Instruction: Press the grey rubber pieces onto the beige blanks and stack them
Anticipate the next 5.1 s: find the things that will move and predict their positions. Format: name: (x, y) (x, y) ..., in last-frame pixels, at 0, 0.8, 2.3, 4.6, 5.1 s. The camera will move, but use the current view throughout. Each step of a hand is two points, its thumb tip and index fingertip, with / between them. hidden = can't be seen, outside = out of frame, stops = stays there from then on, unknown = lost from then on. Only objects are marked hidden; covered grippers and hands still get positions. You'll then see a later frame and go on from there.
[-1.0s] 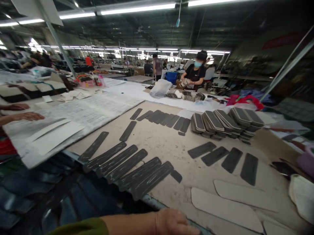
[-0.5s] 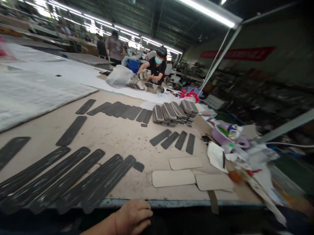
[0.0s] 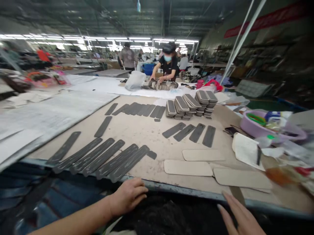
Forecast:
grey rubber strip: (130, 163) (131, 163) (130, 152) (180, 177) (167, 176)
left hand: (143, 195)/(147, 193) (109, 183)/(112, 181) (117, 155)/(120, 155) (157, 155)/(155, 155) (146, 158)/(146, 159)
right hand: (213, 206)/(213, 188) (177, 188)/(176, 175) (180, 181)/(178, 174) unknown

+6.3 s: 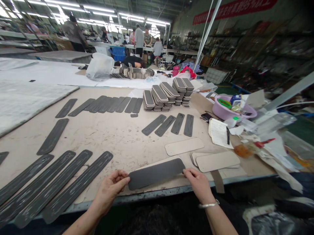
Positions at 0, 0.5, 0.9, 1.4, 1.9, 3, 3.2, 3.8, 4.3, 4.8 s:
beige rounded blank: (157, 163) (157, 163) (157, 163) (157, 163) (157, 163) (157, 163) (157, 163) (157, 163) (157, 163) (165, 175)
left hand: (130, 176)/(126, 177) (137, 173)/(133, 170) (135, 177)/(133, 171) (136, 176)/(133, 173) (136, 176)/(133, 173) (136, 176)/(138, 177) (137, 176)/(138, 178) (136, 175)/(136, 178) (137, 181)/(140, 172) (138, 180)/(140, 167)
right hand: (185, 170)/(184, 177) (183, 165)/(183, 171) (182, 166)/(183, 171) (183, 166)/(184, 172) (183, 167)/(184, 172) (190, 167)/(189, 171) (179, 170)/(179, 161) (174, 170)/(177, 157) (174, 170)/(180, 156) (180, 167)/(190, 153)

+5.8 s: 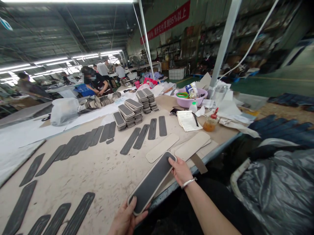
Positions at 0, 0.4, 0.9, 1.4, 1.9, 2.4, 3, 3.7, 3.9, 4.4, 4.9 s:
grey rubber strip: (152, 182) (153, 183) (152, 182) (151, 188) (149, 189) (132, 188) (150, 157) (162, 168) (165, 169) (160, 158) (153, 154)
beige rounded blank: (153, 183) (154, 184) (153, 184) (151, 189) (149, 190) (130, 191) (150, 158) (162, 170) (165, 170) (160, 159) (154, 155)
beige rounded blank: (162, 148) (162, 148) (162, 148) (162, 148) (162, 148) (162, 148) (162, 148) (162, 148) (164, 146) (113, 180) (111, 231)
left hand: (141, 197)/(136, 190) (141, 198)/(137, 191) (139, 197)/(137, 192) (136, 195)/(136, 196) (134, 193)/(136, 194) (104, 198)/(112, 196) (132, 164)/(136, 160) (141, 165)/(141, 161) (155, 161)/(150, 153) (95, 181)/(97, 181) outside/(93, 225)
right hand: (169, 158)/(168, 156) (170, 157)/(169, 156) (171, 155)/(167, 155) (165, 167)/(166, 156) (159, 185)/(159, 168) (169, 174)/(168, 161) (173, 162)/(163, 163) (172, 160)/(171, 159) (175, 161)/(175, 160) (165, 150)/(167, 151) unknown

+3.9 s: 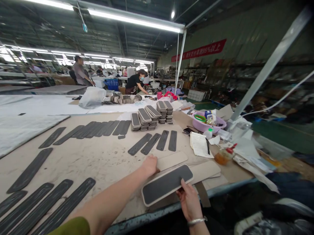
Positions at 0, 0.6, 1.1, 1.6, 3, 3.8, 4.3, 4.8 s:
grey rubber strip: (167, 184) (166, 172) (161, 165) stops
beige rounded blank: (168, 185) (167, 173) (161, 166) stops
beige rounded blank: (171, 161) (121, 174) (103, 226) (112, 231) (136, 199) stops
grey rubber strip: (69, 204) (69, 204) (69, 204) (69, 204) (69, 204) (69, 204) (82, 202) (100, 198)
left hand: (159, 172)/(157, 162) (108, 170)/(109, 170) (90, 219)/(96, 211) (94, 227)/(99, 216) outside outside unknown
right hand: (182, 180)/(181, 179) (176, 166)/(176, 167) unknown

